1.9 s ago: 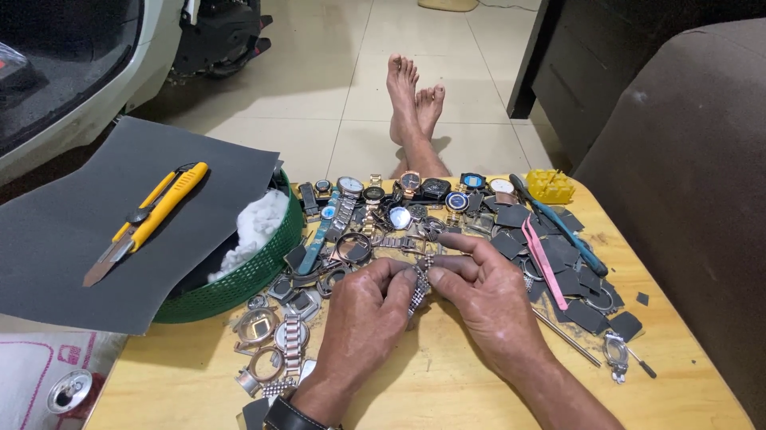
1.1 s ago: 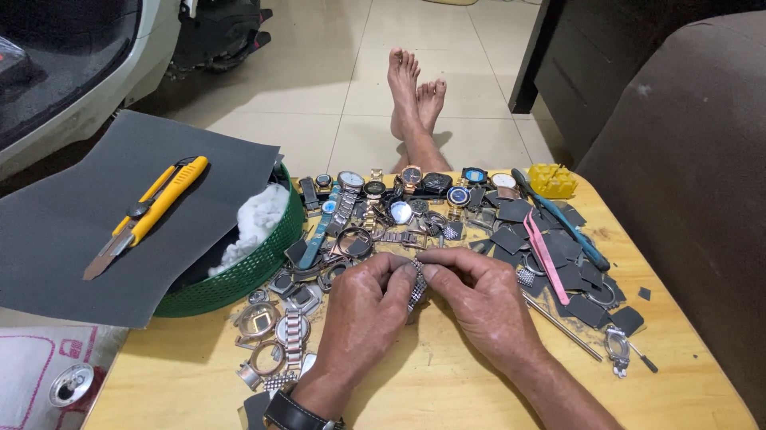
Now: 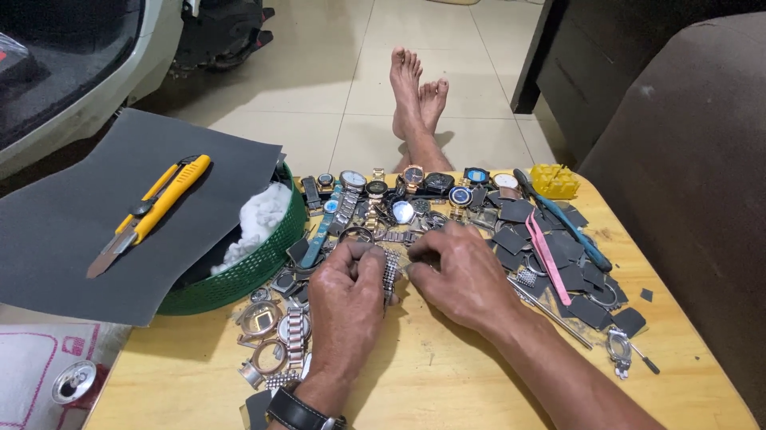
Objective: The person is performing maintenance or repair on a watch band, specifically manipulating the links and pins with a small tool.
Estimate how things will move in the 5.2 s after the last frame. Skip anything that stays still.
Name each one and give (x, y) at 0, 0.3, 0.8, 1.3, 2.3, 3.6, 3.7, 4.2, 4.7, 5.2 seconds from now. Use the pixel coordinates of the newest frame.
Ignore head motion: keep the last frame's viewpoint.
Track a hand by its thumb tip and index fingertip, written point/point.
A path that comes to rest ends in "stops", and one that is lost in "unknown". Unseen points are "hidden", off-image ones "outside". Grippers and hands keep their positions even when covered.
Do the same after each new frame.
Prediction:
left hand: (381, 258)/(388, 263) (380, 259)/(388, 262) (382, 258)/(390, 264) (383, 256)/(391, 263) (384, 259)/(391, 265) (395, 262)/(403, 267) (395, 263)/(403, 268) (386, 260)/(394, 264) stops
right hand: (419, 268)/(417, 260) (416, 269)/(420, 277) (419, 252)/(416, 241) (437, 248)/(429, 237) (417, 281)/(418, 259) (423, 264)/(424, 252) (422, 265)/(423, 252) (424, 270)/(425, 255) stops

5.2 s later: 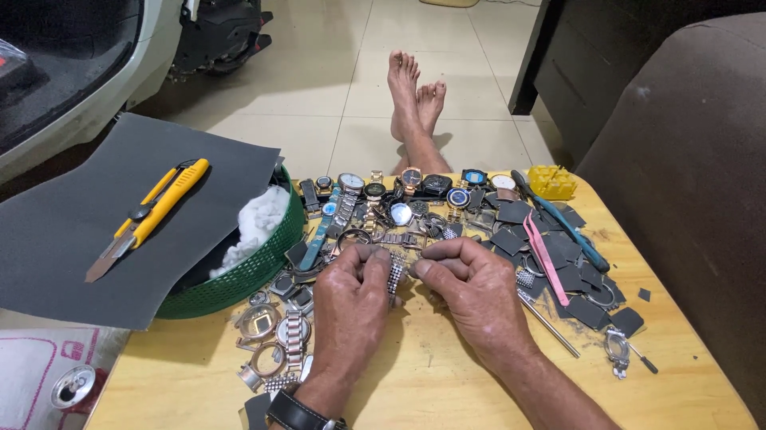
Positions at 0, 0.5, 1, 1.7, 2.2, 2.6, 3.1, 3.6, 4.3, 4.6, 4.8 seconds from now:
silver watch with beaded link band: (395, 276) (395, 276) (395, 275) (395, 276) (395, 276) (395, 276) (397, 275) (400, 278) (405, 275) (409, 278) (406, 286)
left hand: (386, 259)/(394, 263) (386, 259)/(393, 261) (386, 258)/(393, 261) (386, 259)/(392, 264) (386, 260)/(393, 264) (386, 259)/(392, 262) (388, 262)/(395, 265) (391, 264)/(399, 272) (395, 263)/(407, 276) (415, 287)/(425, 276) (428, 298)/(423, 280)
right hand: (422, 272)/(422, 259) (422, 271)/(423, 256) (421, 270)/(423, 258) (409, 278)/(403, 276) (415, 273)/(409, 272) (414, 273)/(408, 273) (416, 277)/(416, 254) (414, 276)/(415, 253) (416, 274)/(398, 256) (428, 271)/(418, 275) (432, 274)/(419, 271)

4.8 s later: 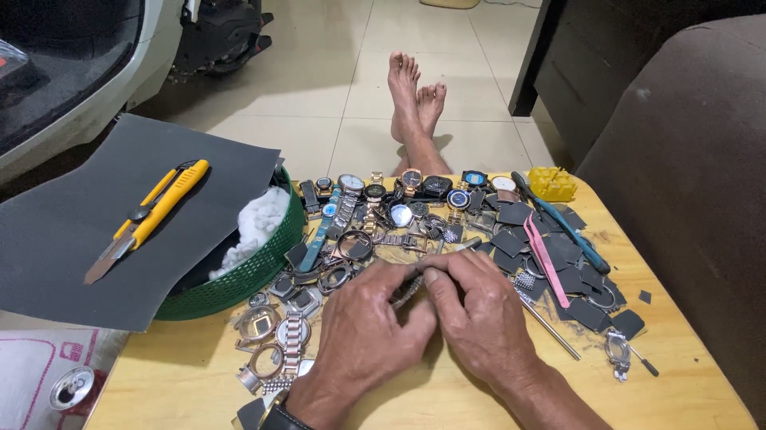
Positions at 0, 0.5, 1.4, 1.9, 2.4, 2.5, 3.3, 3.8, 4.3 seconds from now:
small metal-handled watch hammer: (524, 302) (508, 285) (493, 268) (473, 285) (474, 280) (463, 289) (465, 286) (463, 290) (473, 281)
left hand: (429, 301)/(424, 283) (423, 300)/(420, 303) (425, 296)/(420, 294) stops
right hand: (433, 276)/(420, 273) (486, 271)/(496, 272) (504, 266)/(510, 271) (487, 294)/(481, 287) (482, 294)/(477, 285) (481, 295)/(476, 287) stops

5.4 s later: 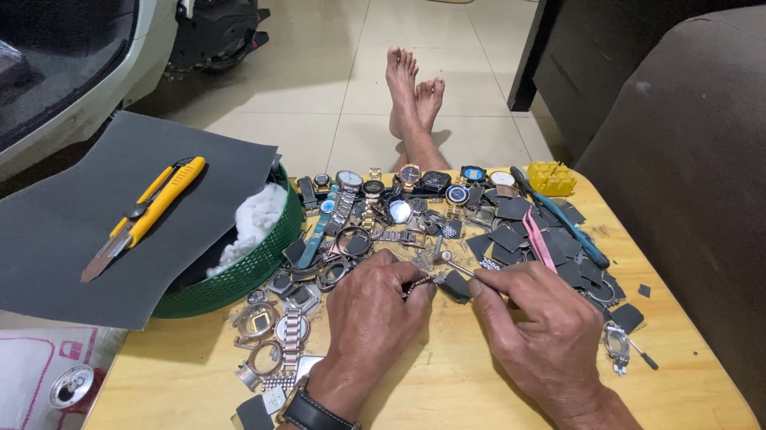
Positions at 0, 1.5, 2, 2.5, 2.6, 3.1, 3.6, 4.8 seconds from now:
silver watch with beaded link band: (416, 284) (350, 265) (341, 257) (421, 257) (445, 265) (489, 230) (493, 236) (493, 236)
small metal-handled watch hammer: (472, 276) (528, 301) stops
two-tone metal link watch band: (396, 236) (396, 236) (396, 236) (406, 252) (407, 254) (414, 265) (416, 266) (398, 263)
left hand: (421, 287)/(419, 284) (347, 243)/(348, 237) (363, 248)/(350, 231) (412, 269)/(417, 224) (404, 266)/(408, 224) (401, 262)/(404, 252) (390, 231)/(394, 215) (374, 240)/(380, 238)
right hand: (478, 289)/(477, 284) (372, 310)/(359, 286) (395, 272)/(394, 270) (431, 254)/(433, 224) (460, 226)/(459, 210) (466, 222)/(464, 219) (410, 270)/(416, 266) (405, 274)/(405, 258)

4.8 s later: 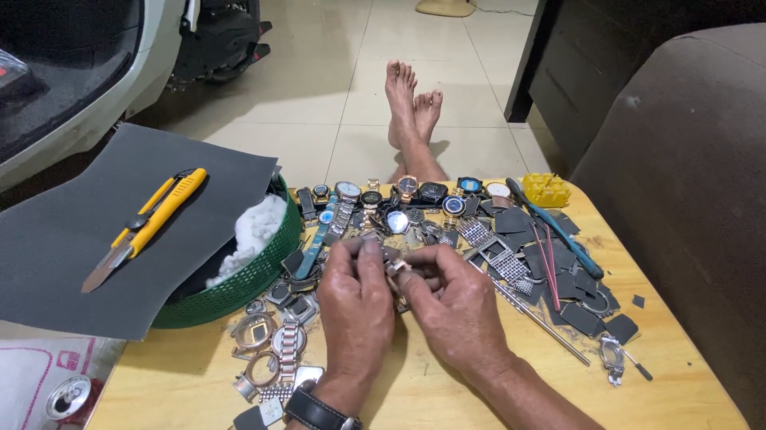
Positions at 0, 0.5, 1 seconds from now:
two-tone metal link watch band: (399, 275) (392, 288) (395, 300)
small dark sandpaper piece: (385, 252) (351, 234) (366, 243)
left hand: (374, 250)/(380, 249) (364, 245)/(365, 241) (374, 253)/(378, 248)
right hand: (405, 284)/(405, 268) (401, 282)/(398, 268) (457, 264)/(456, 252)

